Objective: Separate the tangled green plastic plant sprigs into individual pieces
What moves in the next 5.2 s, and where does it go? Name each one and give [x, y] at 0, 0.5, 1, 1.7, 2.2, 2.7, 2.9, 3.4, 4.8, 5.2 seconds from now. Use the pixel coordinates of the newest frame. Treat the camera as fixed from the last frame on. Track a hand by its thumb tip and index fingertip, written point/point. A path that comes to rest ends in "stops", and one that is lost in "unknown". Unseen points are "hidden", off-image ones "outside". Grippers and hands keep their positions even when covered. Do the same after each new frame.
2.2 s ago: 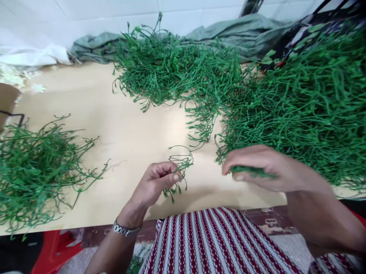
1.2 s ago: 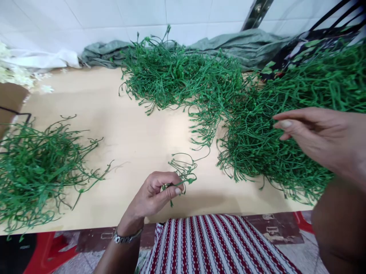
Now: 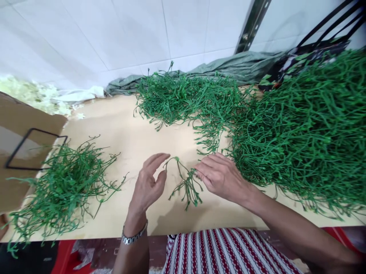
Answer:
branched green plastic sprig: [188, 183] [190, 171] [200, 180] [205, 191] [203, 199] [197, 200] [206, 204] [200, 202] [214, 212] [196, 222]
right hand: [199, 171]/[198, 172] [193, 170]/[197, 170] [190, 176]/[183, 163] [202, 178]/[194, 173] [208, 182]/[198, 179] [226, 190]/[216, 152] [199, 194]/[189, 166] [200, 189]/[191, 181] [216, 207]/[227, 214] [231, 194]/[239, 205]

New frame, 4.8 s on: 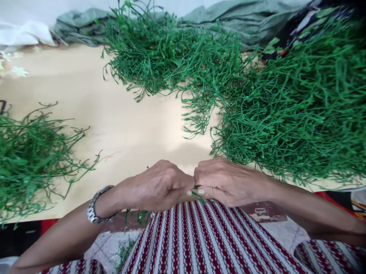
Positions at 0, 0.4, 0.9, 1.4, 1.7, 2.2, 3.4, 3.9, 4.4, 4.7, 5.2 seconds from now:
branched green plastic sprig: [194, 193] [175, 204] [186, 176] [196, 207] [189, 186] [186, 182] [147, 204] [148, 169] [165, 162] [170, 154] [166, 158]
left hand: [191, 188]/[179, 202] [174, 193]/[164, 210] [182, 175]/[178, 188] [183, 211]/[176, 227] [191, 186]/[185, 196] [180, 180]/[174, 191] [177, 187]/[175, 201] [155, 139]/[155, 140] [160, 137]/[163, 143] [165, 146]/[169, 144] [164, 159]/[167, 162]
right hand: [198, 189]/[208, 194] [215, 175]/[221, 186] [184, 185]/[195, 184] [200, 219]/[224, 214] [195, 189]/[202, 196] [188, 182]/[192, 183] [233, 203]/[222, 201] [237, 133]/[249, 111] [228, 159]/[220, 146] [172, 157]/[168, 153] [172, 166]/[169, 161]

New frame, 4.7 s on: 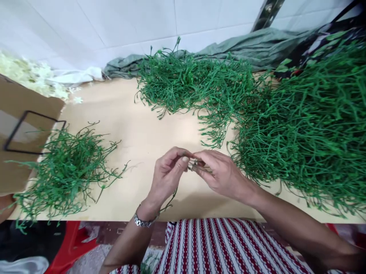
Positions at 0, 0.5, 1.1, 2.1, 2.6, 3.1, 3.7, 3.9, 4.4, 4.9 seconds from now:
branched green plastic sprig: [192, 164] [187, 168] [194, 181] [189, 172] [188, 173] [190, 179] [175, 163] [176, 165] [179, 167] [181, 159]
thin green plastic sprig piece: hidden hidden hidden [215, 178] [206, 199] [208, 196] [210, 193] [213, 198] [209, 171] [201, 162]
left hand: [188, 157]/[191, 156] [185, 169]/[188, 173] [194, 178]/[195, 184] [182, 160]/[181, 168] [189, 165]/[189, 173] [186, 167]/[184, 175] [170, 156]/[171, 156] [172, 158]/[172, 156] [179, 162]/[177, 155] [185, 162]/[184, 155]
right hand: [193, 168]/[189, 164] [193, 176]/[190, 172] [198, 181]/[203, 185] [202, 173]/[201, 178] [190, 170]/[191, 168] [189, 179]/[195, 189] [216, 184]/[215, 183] [217, 189]/[210, 187] [207, 169]/[195, 168] [191, 165]/[194, 165]

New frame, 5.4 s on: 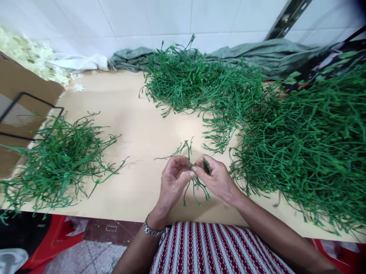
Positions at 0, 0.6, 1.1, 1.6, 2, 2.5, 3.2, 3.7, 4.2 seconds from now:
branched green plastic sprig: [190, 170] [194, 194] [189, 173] [192, 183] [190, 174] [193, 175] [189, 171] [188, 177] [180, 181]
thin green plastic sprig piece: [206, 165] [211, 194] [204, 169] [208, 177] [204, 179] [204, 178] [204, 178] [201, 182] [202, 180]
left hand: [195, 172]/[188, 162] [198, 204]/[191, 205] [195, 172]/[191, 175] [195, 178]/[191, 173] [192, 177]/[190, 175] [194, 181]/[195, 178] [190, 179]/[190, 181] [192, 181]/[190, 181] [185, 179]/[181, 180]
right hand: [194, 168]/[198, 171] [202, 201]/[206, 203] [192, 173]/[193, 175] [196, 180]/[195, 180] [196, 181]/[190, 176] [192, 184]/[194, 181] [195, 182]/[196, 182] [199, 185]/[195, 186] [196, 182]/[196, 188]

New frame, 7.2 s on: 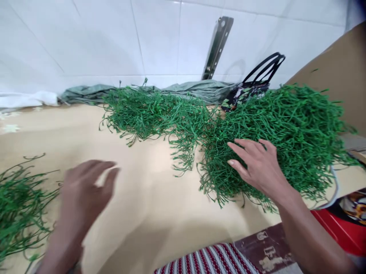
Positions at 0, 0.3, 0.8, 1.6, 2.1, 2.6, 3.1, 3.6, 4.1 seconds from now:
tangled green plastic sprig cluster: [184, 158] [186, 154] [148, 182] [158, 199] [148, 206] [147, 207] [146, 216] [137, 216] [158, 218]
left hand: [136, 168]/[133, 164] [187, 164]/[185, 153] [134, 197]/[147, 188] [163, 223]/[160, 202] [134, 208]/[140, 211] [163, 206]/[166, 209] [154, 220]/[157, 232] [118, 229]/[121, 232] [150, 228]/[154, 228]
right hand: [232, 159]/[230, 145] [227, 170]/[221, 163] [185, 187]/[180, 184] [171, 185]/[170, 188] [174, 194]/[168, 193] [169, 218]/[162, 221] [178, 200]/[159, 200] [180, 177]/[172, 176] [180, 200]/[163, 194]

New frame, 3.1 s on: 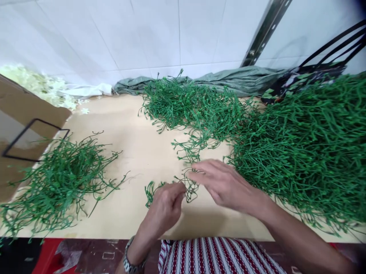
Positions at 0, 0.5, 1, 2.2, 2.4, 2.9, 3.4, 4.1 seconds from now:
tangled green plastic sprig cluster: [174, 189] [168, 186] [186, 192] [192, 206] [188, 201] [188, 204] [194, 215] [196, 207]
left hand: [181, 194]/[183, 204] [155, 191]/[157, 194] [179, 198]/[182, 199] [191, 193]/[193, 197] [185, 190]/[183, 190] [186, 192]/[185, 192] [194, 196]/[194, 197] [193, 198]/[198, 203]
right hand: [204, 182]/[187, 178] [208, 162]/[200, 160] [208, 181]/[194, 171] [204, 191]/[191, 187] [205, 192]/[197, 192] [210, 198]/[201, 193] [194, 200]/[187, 191] [201, 199]/[198, 199]

